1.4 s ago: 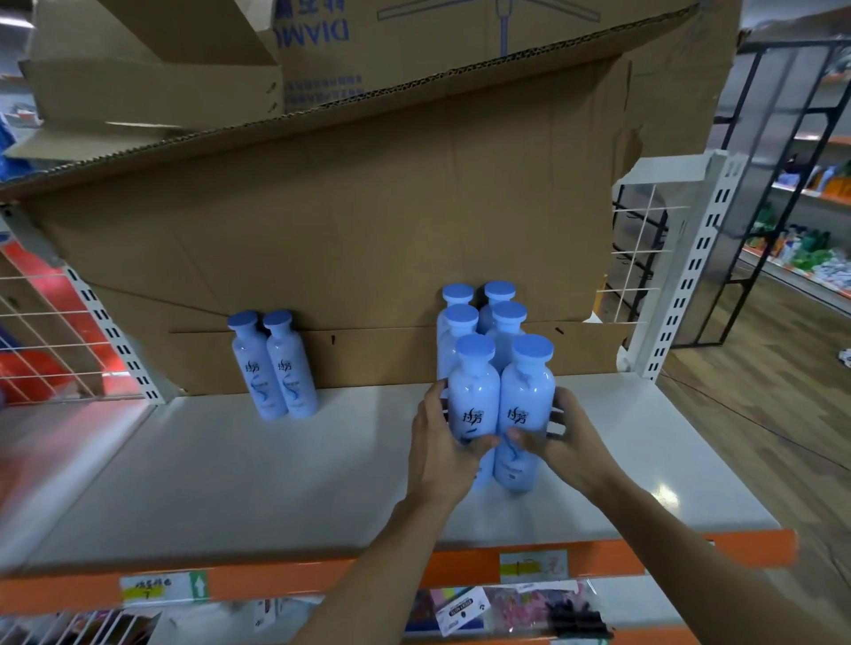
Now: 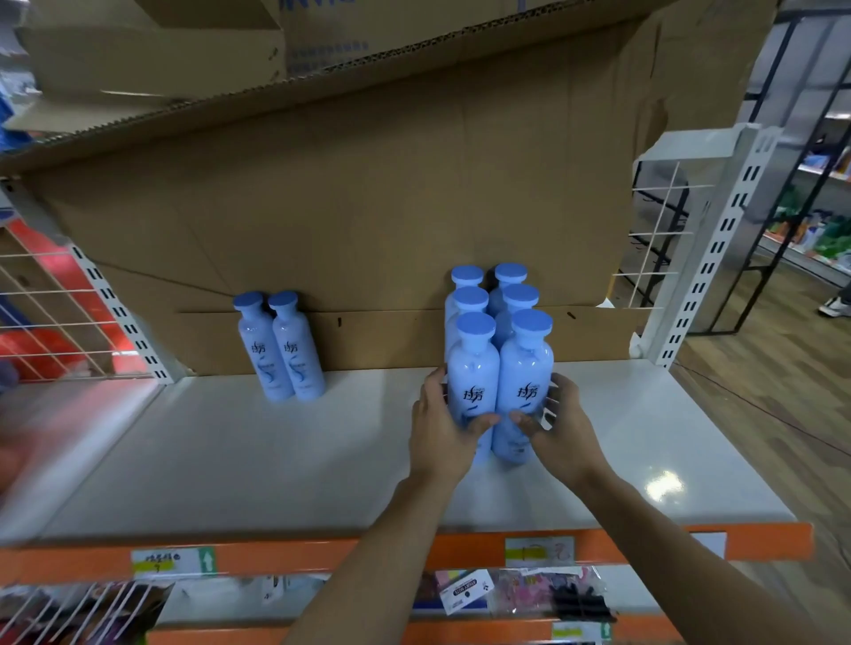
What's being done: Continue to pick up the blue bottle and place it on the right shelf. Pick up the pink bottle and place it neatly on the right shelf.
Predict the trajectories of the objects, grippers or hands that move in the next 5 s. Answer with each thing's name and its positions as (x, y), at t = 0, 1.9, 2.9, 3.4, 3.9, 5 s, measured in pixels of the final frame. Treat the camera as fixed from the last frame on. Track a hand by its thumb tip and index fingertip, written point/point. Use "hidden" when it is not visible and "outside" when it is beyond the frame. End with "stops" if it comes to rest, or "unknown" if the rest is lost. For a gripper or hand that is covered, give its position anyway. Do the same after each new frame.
pink bottle: hidden outside outside (31, 327) (20, 335) outside
pink bottle: hidden outside outside (73, 329) (52, 333) (50, 345)
left hand: (501, 417)/(454, 373) outside unknown
right hand: (512, 416)/(536, 378) outside unknown

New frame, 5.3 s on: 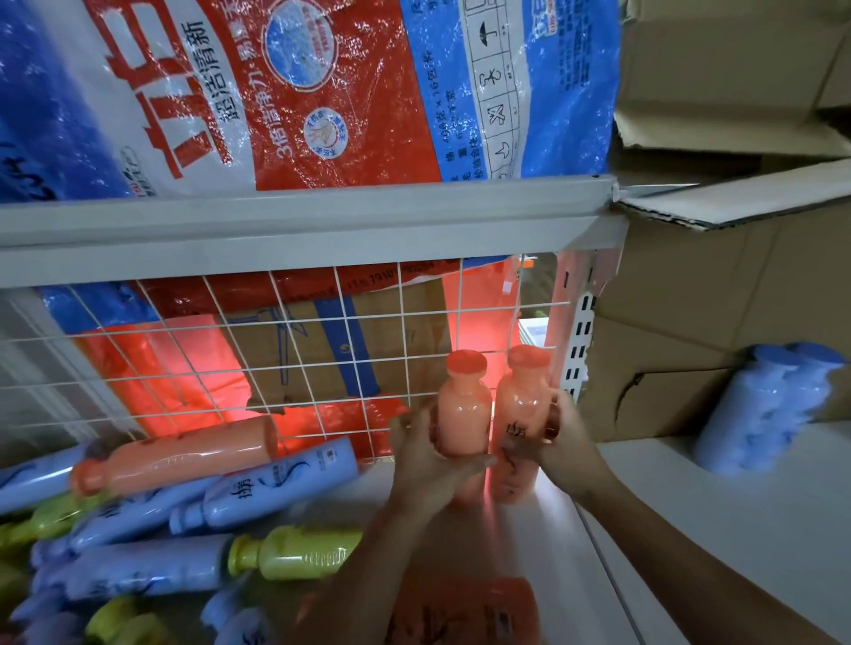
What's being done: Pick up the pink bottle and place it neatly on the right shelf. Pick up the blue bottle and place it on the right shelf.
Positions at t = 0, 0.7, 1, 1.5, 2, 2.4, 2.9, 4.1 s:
pink bottle: (464, 423) (468, 406) (469, 405) (473, 415) stops
pink bottle: (520, 423) (518, 405) (519, 403) (524, 411) stops
small blue bottle: (33, 479) (33, 479) (33, 479) (33, 479) (33, 479) (7, 497) (51, 491) (19, 435)
left hand: (501, 465)/(452, 400) (482, 448)/(455, 395) (491, 452)/(454, 401) (262, 470)/(256, 455) outside outside outside outside
right hand: (496, 446)/(520, 397) (506, 441)/(514, 400) (501, 442)/(518, 399) (351, 475)/(357, 440) (75, 512)/(82, 475) outside outside outside

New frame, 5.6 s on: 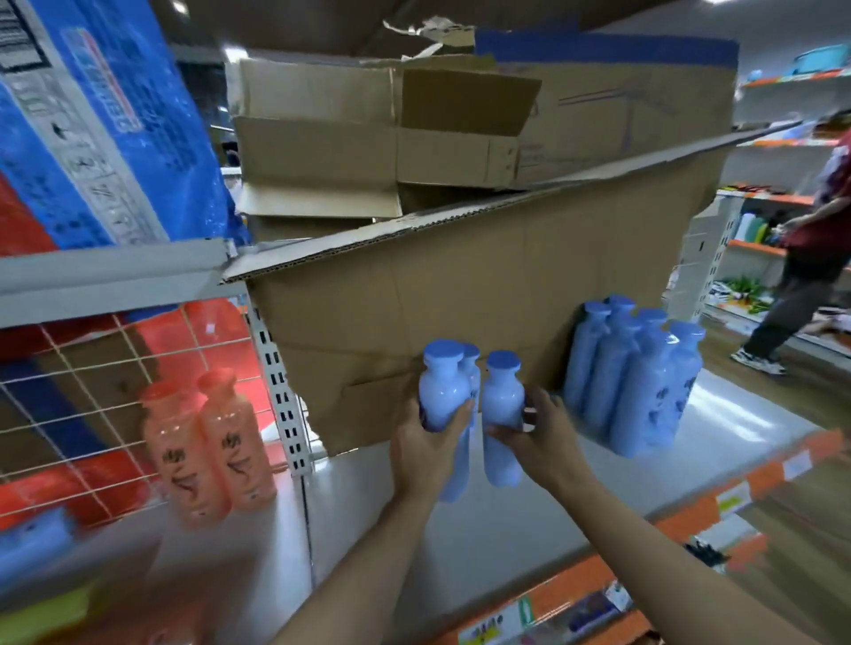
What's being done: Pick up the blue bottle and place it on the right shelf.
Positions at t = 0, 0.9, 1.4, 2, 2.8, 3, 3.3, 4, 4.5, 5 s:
large blue bottle: (445, 410) (450, 421) (449, 414) (448, 418) (458, 432) (482, 437) (596, 420) (697, 407) (698, 415) (692, 421)
small blue bottle: (501, 418) (484, 412) stops
left hand: (467, 403)/(443, 412) (464, 414)/(439, 415) (467, 407)/(434, 414) (465, 414)/(434, 407) (486, 456)/(443, 418) (519, 460)/(460, 424) (631, 451)/(572, 406) (730, 437)/(662, 401) (727, 436)/(669, 405) (717, 446)/(667, 410)
right hand: (487, 431)/(508, 404) (483, 426)/(483, 397) (470, 432)/(479, 398) (482, 428)/(485, 400) (478, 433)/(482, 411) (489, 433)/(499, 404) (604, 397)/(609, 417) (717, 402)/(706, 409) (719, 422)/(690, 409) (717, 430)/(697, 413)

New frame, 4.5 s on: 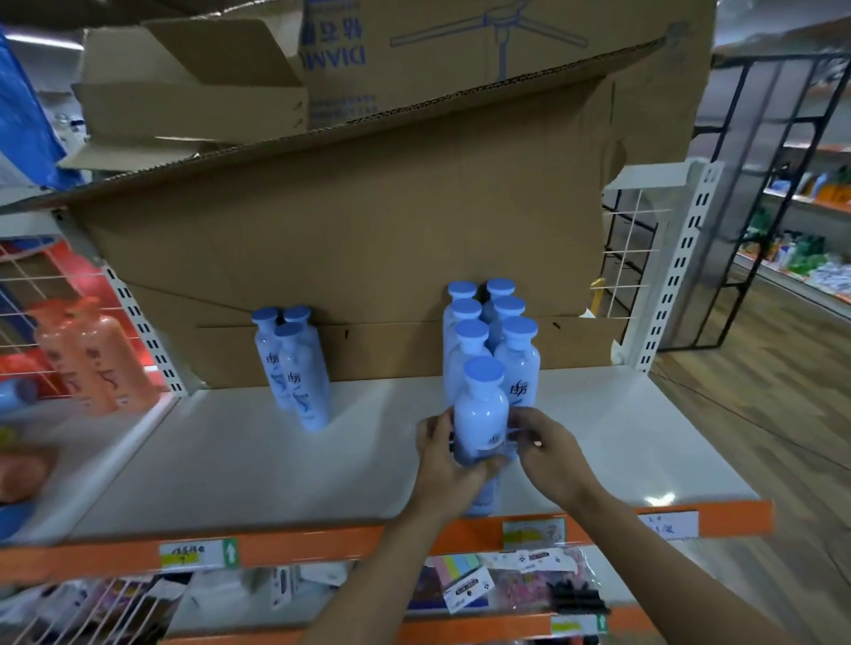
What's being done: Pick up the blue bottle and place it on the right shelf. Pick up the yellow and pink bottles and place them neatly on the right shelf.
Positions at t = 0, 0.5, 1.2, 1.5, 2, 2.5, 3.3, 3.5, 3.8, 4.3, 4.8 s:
left hand: (508, 459)/(467, 409) (491, 466)/(457, 413) (503, 463)/(459, 411) (493, 457)/(460, 418) (468, 455)/(435, 417) (37, 497)/(47, 480) outside outside outside outside outside
right hand: (526, 442)/(500, 420) (531, 453)/(510, 427) (546, 451)/(523, 426) (541, 446)/(520, 424) (494, 476)/(487, 476) (154, 490)/(173, 462) outside outside outside outside outside

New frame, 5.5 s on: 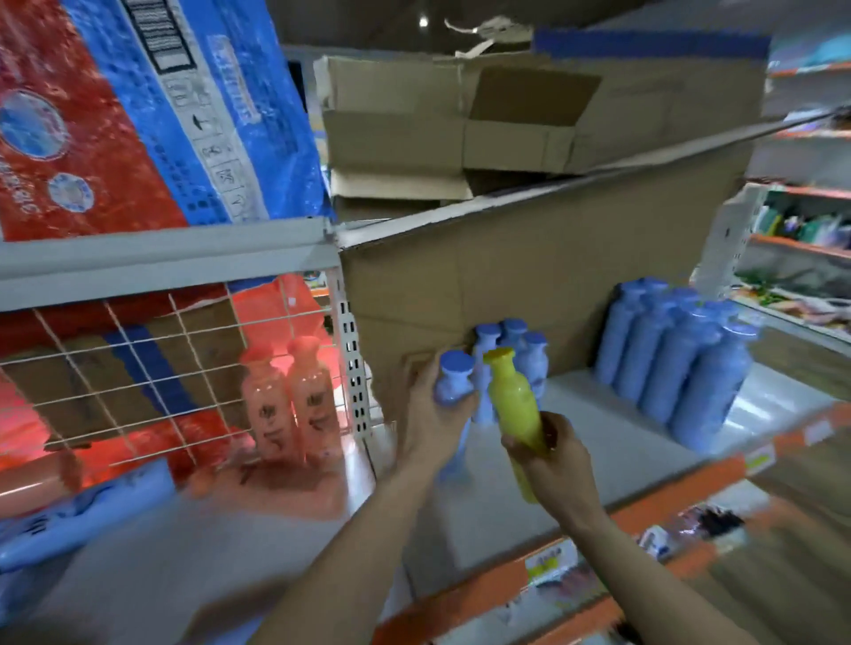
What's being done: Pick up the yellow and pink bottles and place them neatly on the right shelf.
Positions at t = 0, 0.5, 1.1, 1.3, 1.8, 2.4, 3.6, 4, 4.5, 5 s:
small blue bottle: (453, 403) (510, 398) (509, 383) (507, 380) (508, 391) stops
yellow bottle: (516, 419) (567, 393) (558, 379) (558, 381) (529, 403) (371, 449) (352, 412) (349, 420) (340, 427) (336, 431)
pink bottle: (273, 488) (273, 488) (273, 488) (273, 488) (273, 488) (289, 486) (274, 439) (280, 442) (279, 445) (277, 431)
left hand: (478, 395)/(462, 364) (529, 378)/(503, 352) (533, 377)/(504, 358) (535, 373)/(504, 357) (502, 390)/(462, 385) (282, 481)/(255, 499) (311, 433)/(260, 407) (319, 445)/(261, 410) (317, 463)/(257, 425) (299, 454)/(252, 414)
right hand: (505, 441)/(525, 424) (570, 412)/(580, 397) (558, 399)/(567, 381) (559, 401)/(569, 381) (533, 423)/(541, 399) (375, 478)/(381, 445) (338, 438)/(353, 408) (332, 444)/(350, 412) (324, 455)/(340, 423) (319, 459)/(336, 428)

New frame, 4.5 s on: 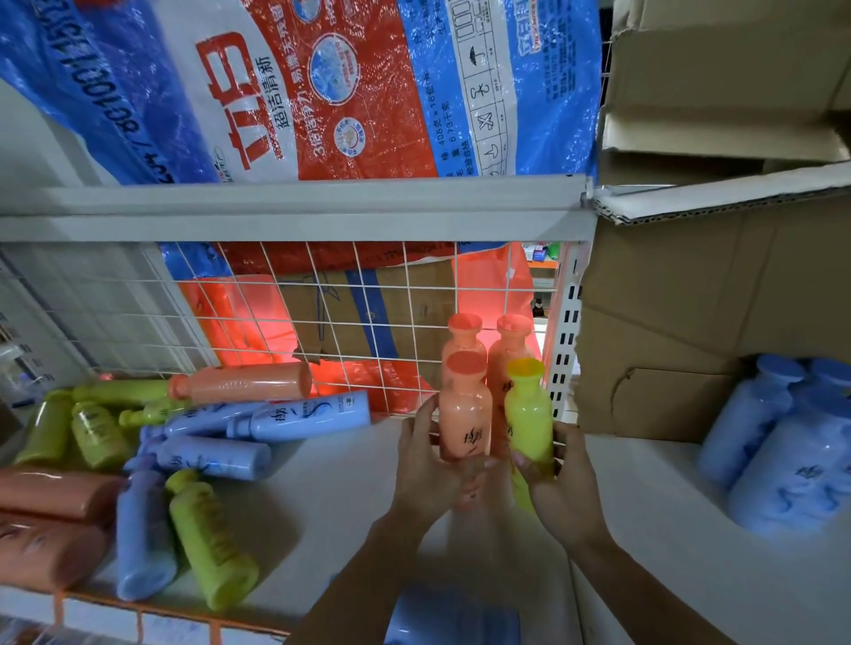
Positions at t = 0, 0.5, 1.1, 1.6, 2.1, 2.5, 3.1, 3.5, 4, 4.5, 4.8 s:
yellow bottle: (529, 426) (523, 427) (365, 442) (311, 420) (345, 394) (376, 374) (351, 380) (364, 382) (396, 378) (352, 376) (360, 380)
yellow bottle: (210, 539) (210, 539) (210, 539) (234, 536) (274, 377) (303, 372) (232, 374) (288, 375) (338, 371) (315, 368) (321, 373)
left hand: (502, 460)/(449, 394) (482, 439)/(444, 380) (259, 479)/(245, 464) (239, 500)/(201, 447) (291, 401)/(274, 376) (323, 389)/(294, 363) (246, 386)/(227, 363) (308, 394)/(277, 364) (346, 385)/(341, 356) (321, 392)/(313, 350) (341, 401)/(322, 361)
right hand: (510, 453)/(535, 424) (503, 454)/(527, 427) (352, 475)/(372, 434) (299, 446)/(307, 423) (327, 414)/(349, 393) (363, 398)/(384, 376) (336, 405)/(350, 384) (347, 409)/(363, 385) (373, 396)/(401, 380) (343, 399)/(359, 367) (341, 410)/(362, 377)

